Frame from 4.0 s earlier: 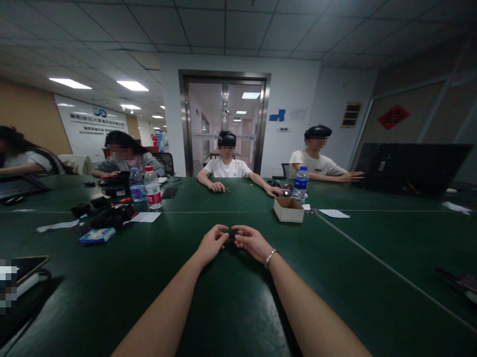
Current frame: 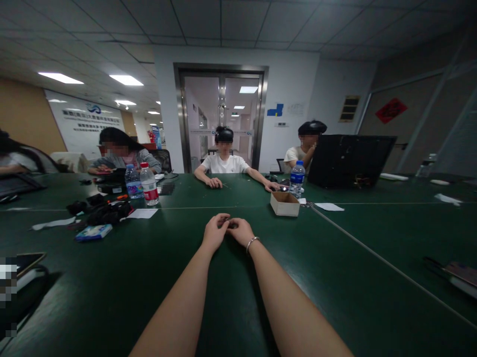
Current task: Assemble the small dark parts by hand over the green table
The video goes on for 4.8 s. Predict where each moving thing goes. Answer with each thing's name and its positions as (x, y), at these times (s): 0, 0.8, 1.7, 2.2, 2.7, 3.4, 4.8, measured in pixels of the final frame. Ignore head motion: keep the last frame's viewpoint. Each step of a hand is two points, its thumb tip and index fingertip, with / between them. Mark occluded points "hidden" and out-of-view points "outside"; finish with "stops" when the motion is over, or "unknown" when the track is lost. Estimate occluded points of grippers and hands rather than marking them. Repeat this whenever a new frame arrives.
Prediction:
left hand: (227, 223)/(228, 217) (224, 219)/(225, 219) (223, 216)/(224, 227) (226, 219)/(222, 216) stops
right hand: (225, 231)/(226, 226) (234, 218)/(234, 215) (233, 218)/(232, 215) (232, 216)/(233, 216) (233, 216)/(234, 217) stops

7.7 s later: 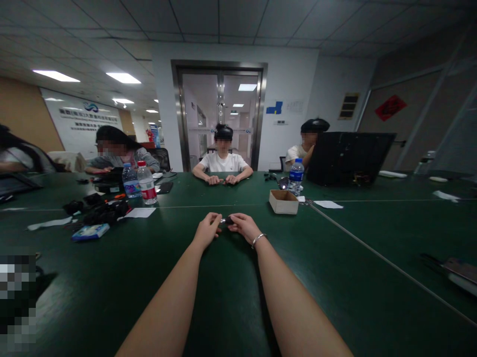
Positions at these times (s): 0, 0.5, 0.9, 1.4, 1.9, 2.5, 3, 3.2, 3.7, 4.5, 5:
left hand: (221, 217)/(221, 219) (223, 219)/(216, 210) (224, 222)/(219, 212) (224, 220)/(223, 223) (224, 222)/(223, 221) (225, 222)/(222, 222) (226, 223)/(221, 223) (226, 223)/(220, 224) (221, 217)/(220, 219) stops
right hand: (230, 217)/(230, 218) (231, 217)/(230, 217) (232, 217)/(231, 217) (232, 217)/(230, 217) (231, 217)/(231, 218) (221, 229)/(221, 224) (221, 231)/(219, 222) (220, 231)/(219, 223) (219, 225)/(221, 221) (225, 224)/(224, 217) (227, 225)/(225, 217)

